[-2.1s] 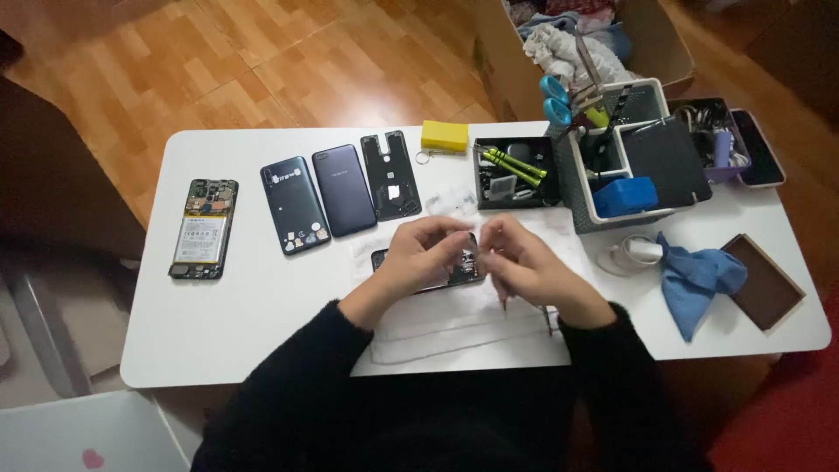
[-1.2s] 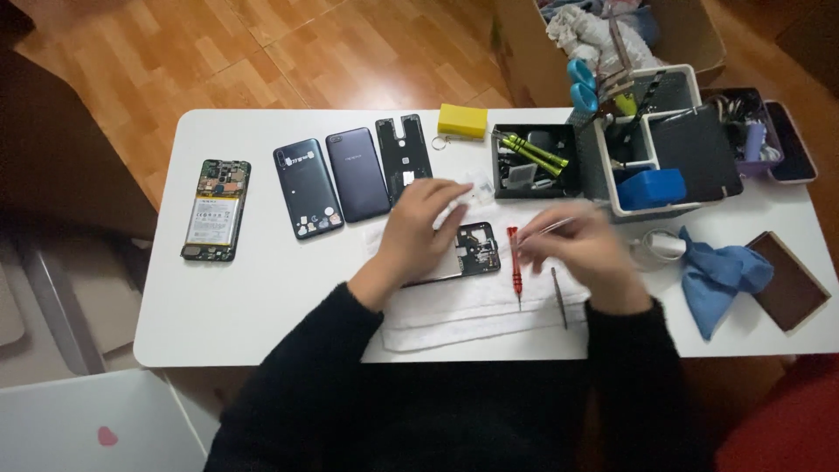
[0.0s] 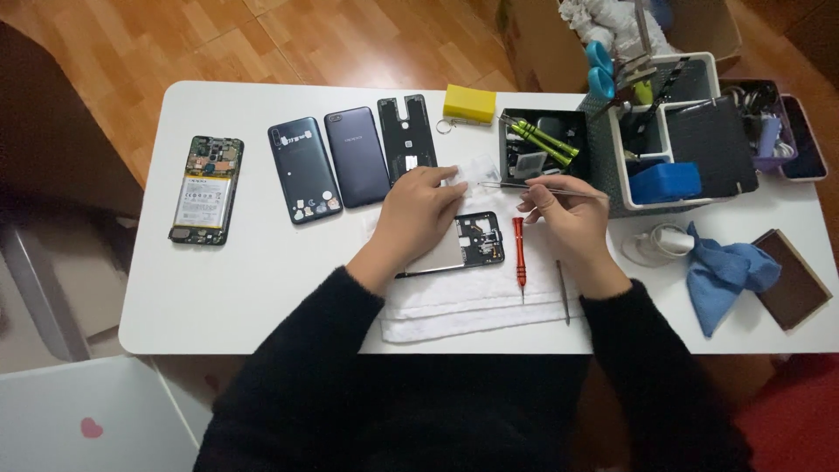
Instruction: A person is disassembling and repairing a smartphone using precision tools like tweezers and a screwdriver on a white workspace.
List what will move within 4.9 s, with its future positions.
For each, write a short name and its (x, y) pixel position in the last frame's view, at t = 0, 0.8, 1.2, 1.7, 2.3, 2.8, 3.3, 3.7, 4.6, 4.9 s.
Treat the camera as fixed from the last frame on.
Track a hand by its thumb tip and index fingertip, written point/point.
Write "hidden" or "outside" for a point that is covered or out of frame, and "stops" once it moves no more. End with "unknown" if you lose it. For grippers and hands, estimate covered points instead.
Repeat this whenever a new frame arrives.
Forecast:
metal tweezers: (548, 189) (545, 189) (551, 187) (544, 189) (545, 189) (569, 238) (563, 241) (561, 244) stops
right hand: (531, 183)/(528, 182) (529, 182)/(526, 184) (536, 178)/(531, 180) (530, 185)/(527, 185) (533, 182)/(529, 185) (558, 231)/(548, 238) (547, 234)/(540, 242) (537, 241)/(531, 248) stops

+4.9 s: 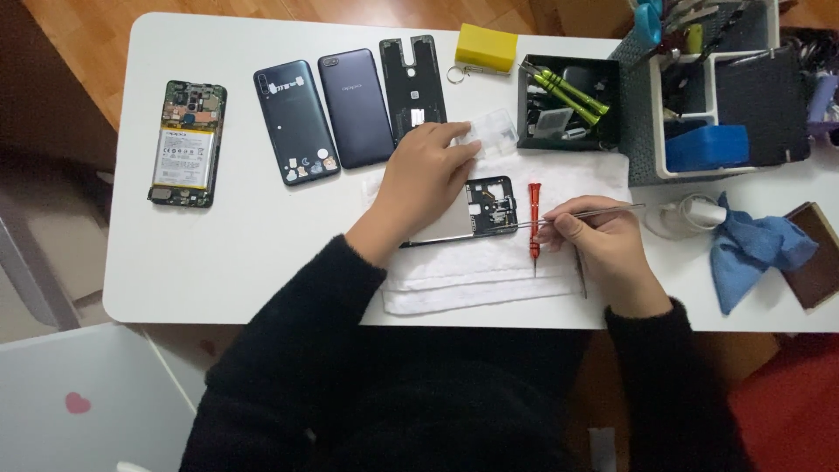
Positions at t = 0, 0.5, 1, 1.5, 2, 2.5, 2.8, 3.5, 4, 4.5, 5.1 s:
right hand: (552, 213)/(545, 219) (568, 201)/(559, 209) (564, 201)/(555, 209) (555, 200)/(548, 204) (546, 202)/(541, 205) (551, 200)/(545, 206) (552, 200)/(545, 207) (571, 205)/(563, 213) (563, 208)/(556, 216) (547, 207)/(541, 210) (547, 205)/(540, 208)

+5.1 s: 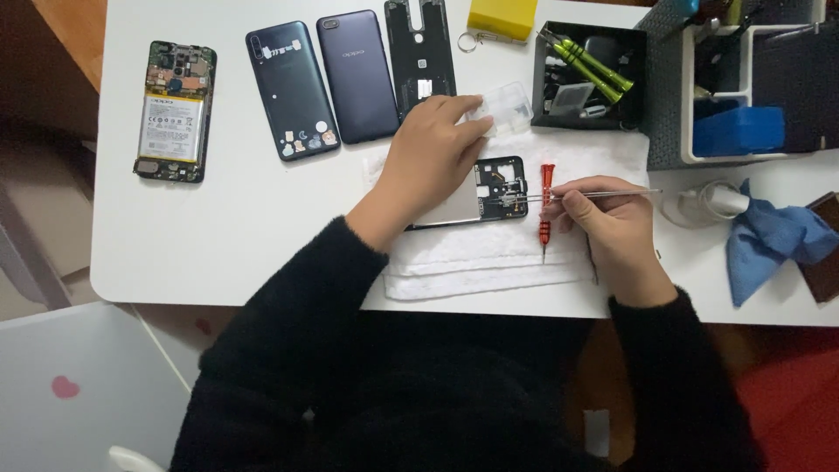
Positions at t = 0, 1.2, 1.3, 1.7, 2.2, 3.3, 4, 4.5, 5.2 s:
metal tweezers: (587, 194) (601, 199) (600, 200) (599, 199) (602, 199) (606, 188) (599, 231) stops
red precision screwdriver: (545, 210) (545, 210) (545, 210) (545, 210) (545, 210) hidden (552, 167) (547, 168) (555, 166)
right hand: (560, 188)/(552, 192) (581, 190)/(573, 199) (581, 193)/(572, 200) (579, 194)/(573, 198) (582, 195)/(575, 198) (616, 183)/(638, 174) (544, 168)/(538, 173) (536, 171)/(532, 174) (547, 163)/(546, 167)

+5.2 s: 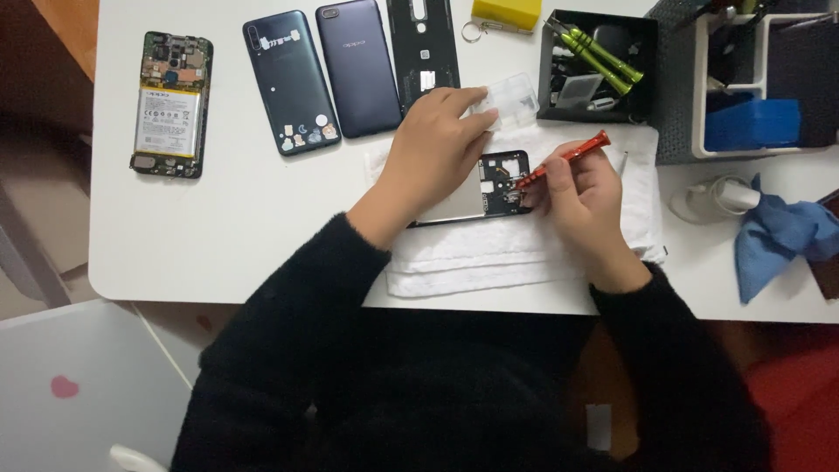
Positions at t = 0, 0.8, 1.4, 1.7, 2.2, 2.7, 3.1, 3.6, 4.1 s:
red precision screwdriver: (561, 160) (603, 107) (610, 93) (622, 89) (605, 96) (568, 130) (521, 133) (536, 149) (533, 174)
small white tube with thin tip: hidden hidden hidden hidden hidden (526, 129) (504, 127) (520, 141) (513, 158)
left hand: (488, 128)/(491, 118) (480, 135)/(492, 119) (481, 135)/(492, 119) (480, 135)/(495, 118) (487, 136)/(495, 118) (515, 141)/(521, 121) (516, 142)/(516, 110) (529, 173)/(527, 131) (516, 178)/(512, 153)
right hand: (553, 158)/(551, 161) (585, 114)/(613, 117) (594, 109)/(603, 111) (616, 102)/(610, 105) (616, 104)/(614, 104) (538, 121)/(526, 120) (514, 139)/(504, 130) (505, 162)/(515, 172) (504, 181)/(513, 175)

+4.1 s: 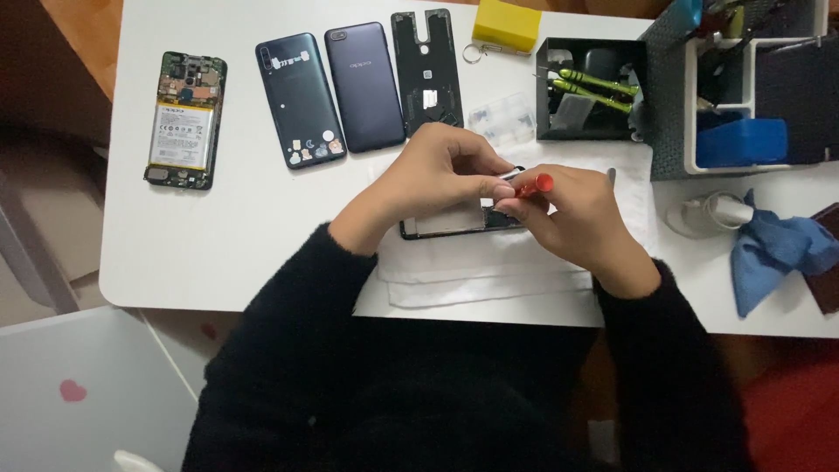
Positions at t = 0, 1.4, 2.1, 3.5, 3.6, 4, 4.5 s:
red precision screwdriver: (532, 189) (531, 183) (546, 179) (543, 186) stops
small white tube with thin tip: (513, 173) (510, 182) (521, 181) (516, 175) (514, 168) (505, 145) (497, 140)
left hand: (516, 192)/(512, 168) (513, 206)/(506, 184) (526, 202)/(524, 181) (517, 189)/(513, 171) (512, 182)/(509, 165) (504, 157)/(496, 149) (496, 152)/(489, 148)
right hand: (505, 195)/(513, 190) (503, 189)/(511, 188) (514, 185)/(527, 186) (511, 187)/(523, 188) (512, 186)/(524, 187) (511, 195)/(529, 193) (511, 196)/(529, 196)

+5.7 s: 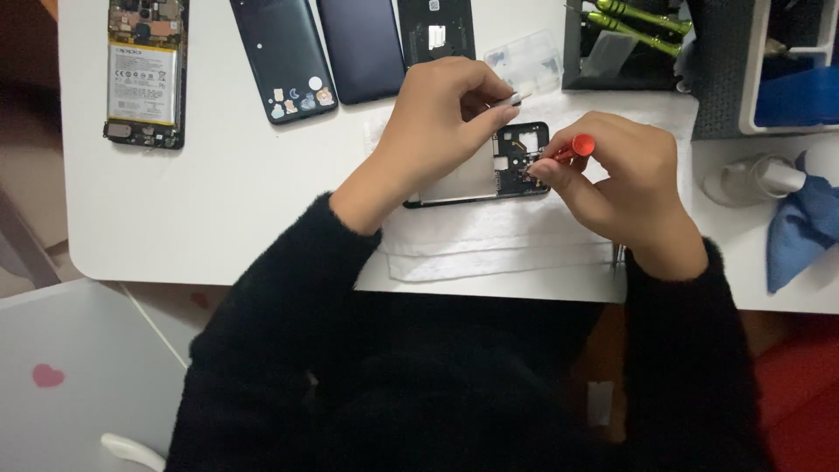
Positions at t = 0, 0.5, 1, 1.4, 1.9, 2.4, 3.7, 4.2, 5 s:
small white tube with thin tip: (516, 98) (523, 99) (555, 123) stops
left hand: (513, 110)/(507, 105) (524, 111)/(515, 106) (552, 143)/(542, 129) (550, 143)/(541, 127) (551, 142)/(540, 129) (554, 142)/(542, 130) (549, 138)/(540, 125) (547, 139)/(539, 126) (550, 145)/(540, 125)

